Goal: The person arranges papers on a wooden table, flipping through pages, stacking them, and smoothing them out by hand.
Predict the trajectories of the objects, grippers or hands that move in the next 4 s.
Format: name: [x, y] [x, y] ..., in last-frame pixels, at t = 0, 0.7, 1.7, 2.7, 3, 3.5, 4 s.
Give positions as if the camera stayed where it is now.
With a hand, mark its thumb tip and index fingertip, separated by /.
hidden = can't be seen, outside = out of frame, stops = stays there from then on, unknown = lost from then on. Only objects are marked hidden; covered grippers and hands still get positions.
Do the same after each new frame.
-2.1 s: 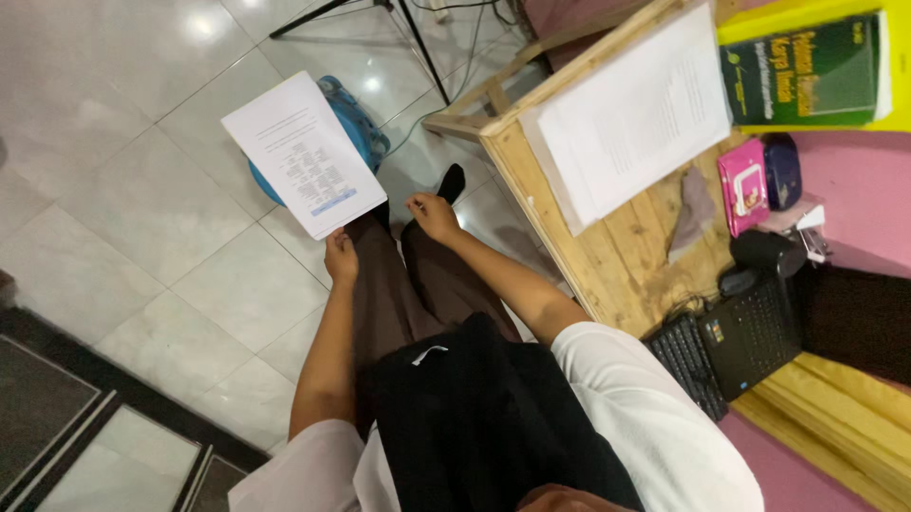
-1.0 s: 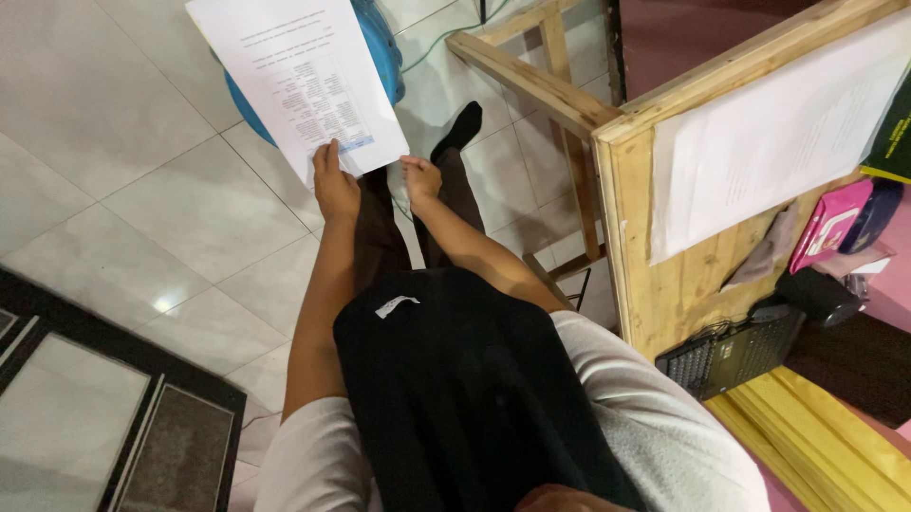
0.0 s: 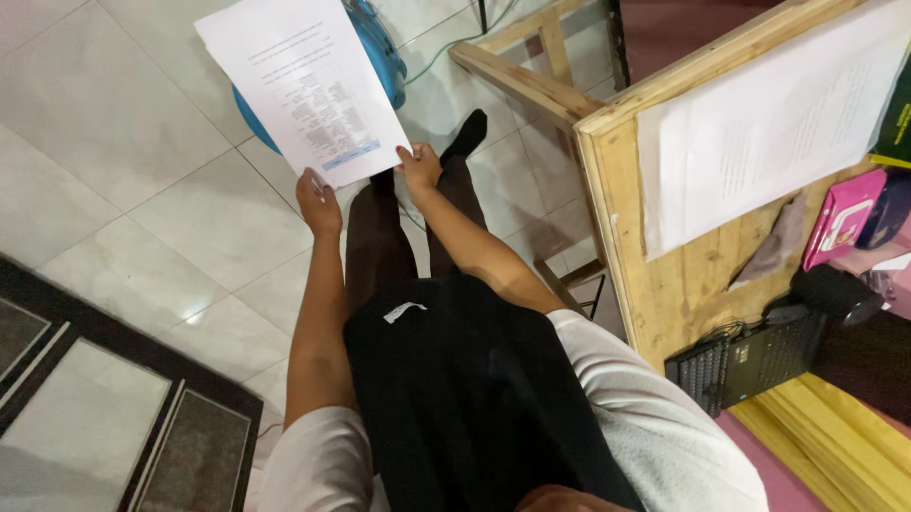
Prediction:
printed sheet with blue-headed text table: [303, 82] [356, 67] [796, 191] [758, 163] [749, 178] outside [785, 205]
small grey-mauve cloth: [773, 245] [773, 245] [863, 290] outside [747, 203] outside [741, 230]
left hand: [326, 182]/[305, 163] [364, 181]/[361, 170] [696, 244]/[693, 230] [675, 214]/[657, 214] [679, 213]/[660, 216] [865, 359]/outside [690, 249]/[729, 244]
right hand: [397, 140]/[401, 139] [441, 158]/[440, 150] [827, 315]/[870, 325] outside [758, 249]/[770, 217] outside [760, 263]/[790, 233]

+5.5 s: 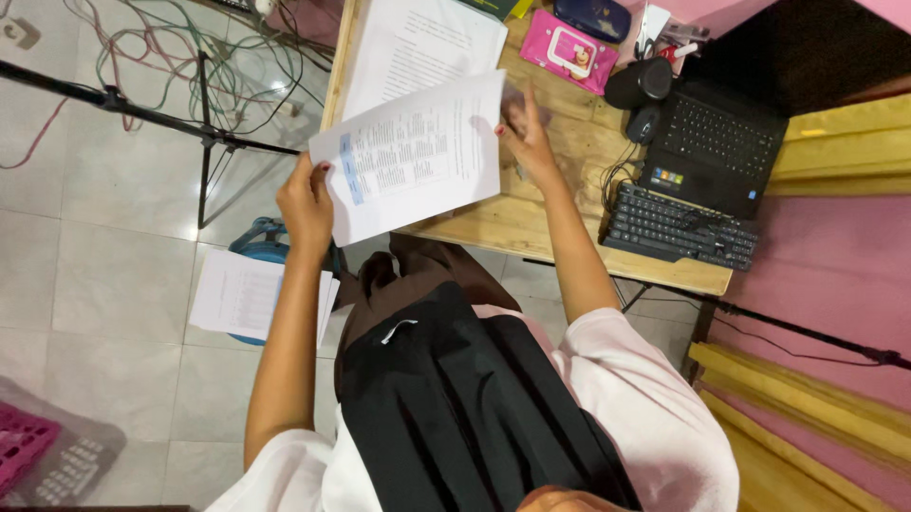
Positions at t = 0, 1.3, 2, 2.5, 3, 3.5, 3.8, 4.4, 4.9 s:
printed sheet with blue-headed text table: [410, 154] [323, 210] [369, 196] [380, 189] [394, 174] [399, 162] [416, 116] [429, 72] [450, 82]
small grey-mauve cloth: [512, 114] [538, 104] stops
clear plastic document sleeve with papers: [421, 54] [421, 54] [424, 67] [425, 73] [425, 81] [427, 81] [428, 83] [431, 80] [433, 91]
left hand: [316, 167]/[318, 152] [289, 281]/[298, 283] [327, 252]/[327, 250] [335, 247]/[337, 240] [360, 234]/[363, 225] [381, 238]/[378, 222] [405, 192]/[401, 179] [409, 159]/[407, 147] [369, 168]/[366, 157]
right hand: [497, 129]/[534, 86] [432, 167]/[440, 150] [437, 133]/[440, 130] [469, 157]/[463, 146] [460, 171]/[454, 162] [458, 170]/[453, 165] [458, 181]/[454, 178] [462, 188]/[456, 185] [455, 196]/[442, 185]

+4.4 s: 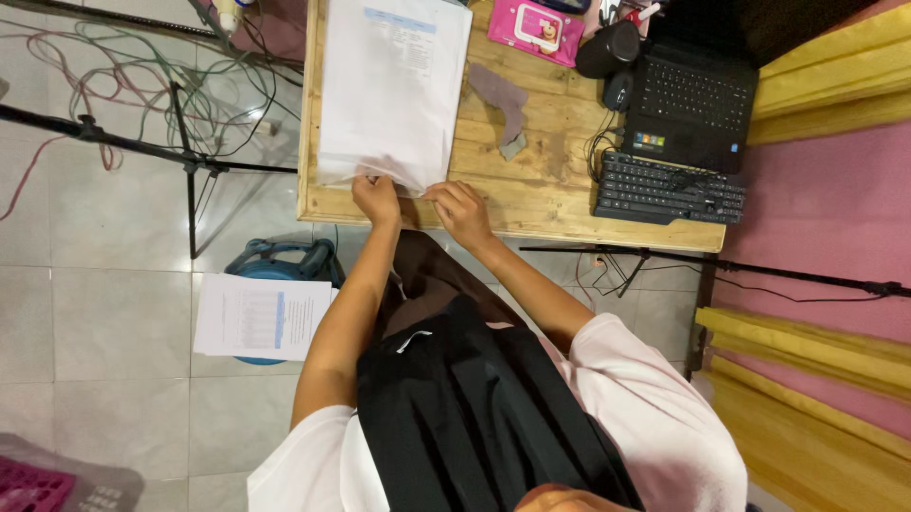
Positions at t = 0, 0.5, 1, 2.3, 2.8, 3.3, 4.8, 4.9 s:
printed sheet with blue-headed text table: [393, 82] [412, 93] stops
printed sheet with blue-headed number table: [265, 317] [265, 317] [265, 317] [107, 360] [119, 349] [116, 341] outside outside
clear plastic document sleeve with papers: [394, 91] [399, 101] [415, 99] stops
left hand: [380, 174]/[377, 163] [341, 188]/[337, 177] [325, 257]/[317, 251] [279, 370]/[263, 363] [274, 367]/[263, 360] [270, 362]/[262, 355] [236, 338]/[239, 332] [228, 314]/[222, 308]
right hand: [435, 199]/[428, 197] [430, 208]/[415, 199] [403, 252]/[392, 249] [275, 322]/[277, 325] [283, 319]/[284, 315] [276, 315]/[278, 313] [256, 286]/[251, 281] [267, 267]/[261, 262]

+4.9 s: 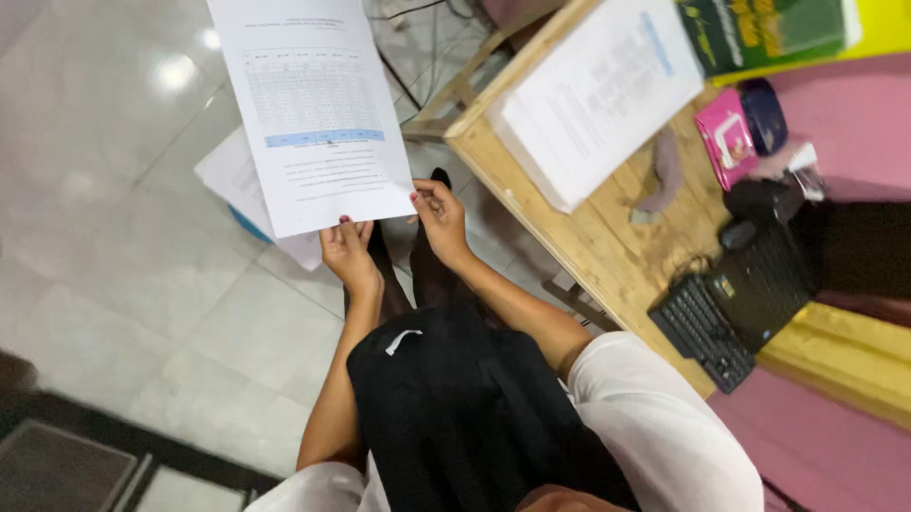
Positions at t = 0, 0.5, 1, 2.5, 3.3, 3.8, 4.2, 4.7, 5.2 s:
printed sheet with blue-headed number table: [313, 108] [608, 118] [598, 129] [677, 131] [636, 173] [688, 97] [551, 127] [542, 126] [386, 130]
small grey-mauve cloth: [662, 176] [681, 110] [493, 116] [785, 127] [703, 133] [658, 205] [666, 157] [618, 82] [669, 144]
left hand: [345, 219]/[333, 204] [531, 170]/[531, 157] [530, 169]/[525, 172] [607, 198]/[618, 194] [593, 194]/[609, 194] [596, 158]/[526, 103] [505, 162]/[501, 161] [499, 174]/[494, 172] [357, 218]/[350, 205]
right hand: [415, 196]/[410, 186] [705, 155]/[730, 132] [553, 162]/[550, 132] [785, 186]/[826, 174] [753, 175]/[776, 150] [737, 181]/[729, 163] [675, 170]/[676, 163] [618, 122]/[636, 91] [562, 164]/[576, 145]

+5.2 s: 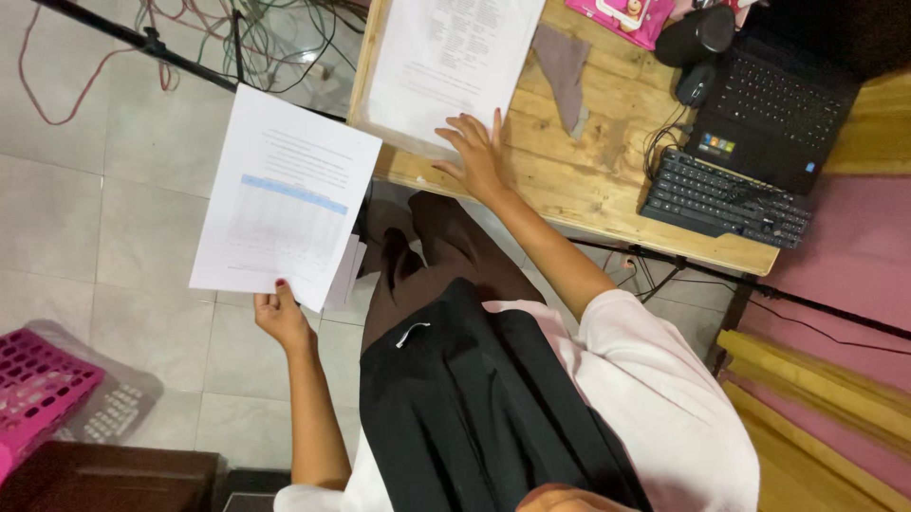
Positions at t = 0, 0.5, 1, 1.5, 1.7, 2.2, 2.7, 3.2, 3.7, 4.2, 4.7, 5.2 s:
printed sheet with blue-headed number table: [285, 199] [387, 216] [395, 175] [396, 179] [404, 171] [432, 124] [455, 54] [458, 27] stops
printed sheet with plain paragraphs: [342, 273] [342, 273] [342, 273] [342, 273] [342, 273] [342, 273] [342, 273] [342, 273] [342, 273] [140, 290] [170, 282] [149, 284]
clear plastic document sleeve with papers: [450, 57] [444, 50] [455, 51] [452, 63] [449, 69] [453, 66] [453, 59] [443, 38] stops
left hand: [283, 281]/[275, 272] [344, 279]/[344, 271] [366, 239]/[366, 232] [368, 244]/[367, 243] [379, 235]/[372, 229] [415, 203]/[418, 195] [434, 137]/[438, 136] [351, 191]/[337, 177] [337, 326]/[332, 319] [316, 316]/[300, 309] stops
right hand: [443, 156]/[444, 134] [453, 113]/[454, 114] [477, 132]/[474, 116] [494, 156]/[495, 149] [487, 164]/[487, 158] [486, 173]/[486, 169] [485, 180]/[483, 172] [450, 204]/[441, 199] [370, 270]/[368, 269] [317, 259]/[317, 256] [323, 263]/[326, 259] [308, 267]/[310, 261]

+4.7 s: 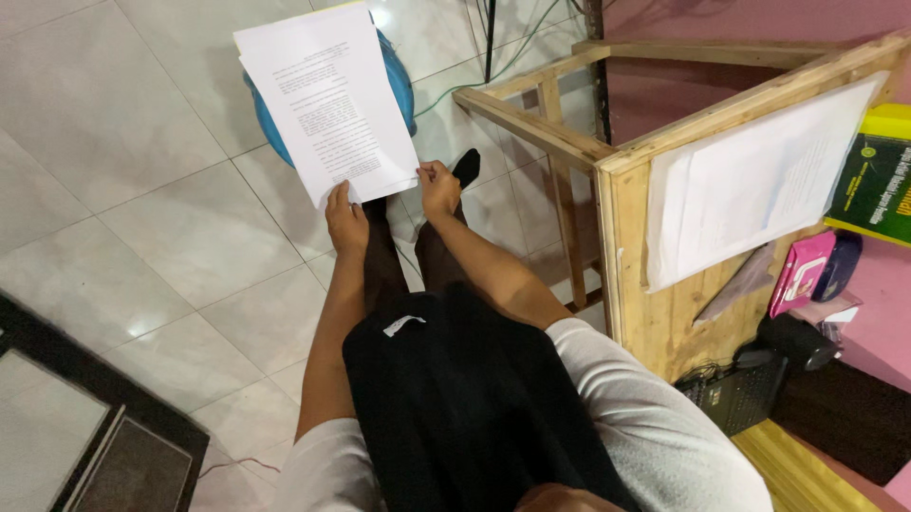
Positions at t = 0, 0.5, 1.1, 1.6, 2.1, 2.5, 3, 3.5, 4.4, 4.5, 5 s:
printed sheet with plain paragraphs: [330, 108] [322, 105] [344, 136] [593, 222] [692, 183] [684, 175] [695, 196] [742, 249] [739, 187] [693, 187] [668, 175]
small grey-mauve cloth: [739, 283] [739, 283] [739, 283] [739, 283] [765, 250] [677, 166] [765, 232] [807, 297] [845, 273] [804, 225] [743, 212]
left hand: [354, 206]/[344, 182] [353, 204]/[342, 182] [299, 177]/[248, 149] [522, 235]/[522, 227] [646, 229]/[642, 219] [627, 226]/[628, 209] [664, 249]/[661, 240] [712, 312]/[725, 312] [686, 272]/[690, 262] [659, 255]/[662, 240] [609, 240]/[612, 220]
right hand: [418, 170]/[423, 168] [407, 166]/[415, 162] [444, 195]/[437, 183] [759, 294]/[757, 279] [785, 287]/[798, 286] [704, 231]/[734, 206] [777, 272]/[807, 266] [836, 347]/[856, 345] [860, 329]/[898, 326] [819, 303]/[859, 293] [759, 264]/[811, 245]

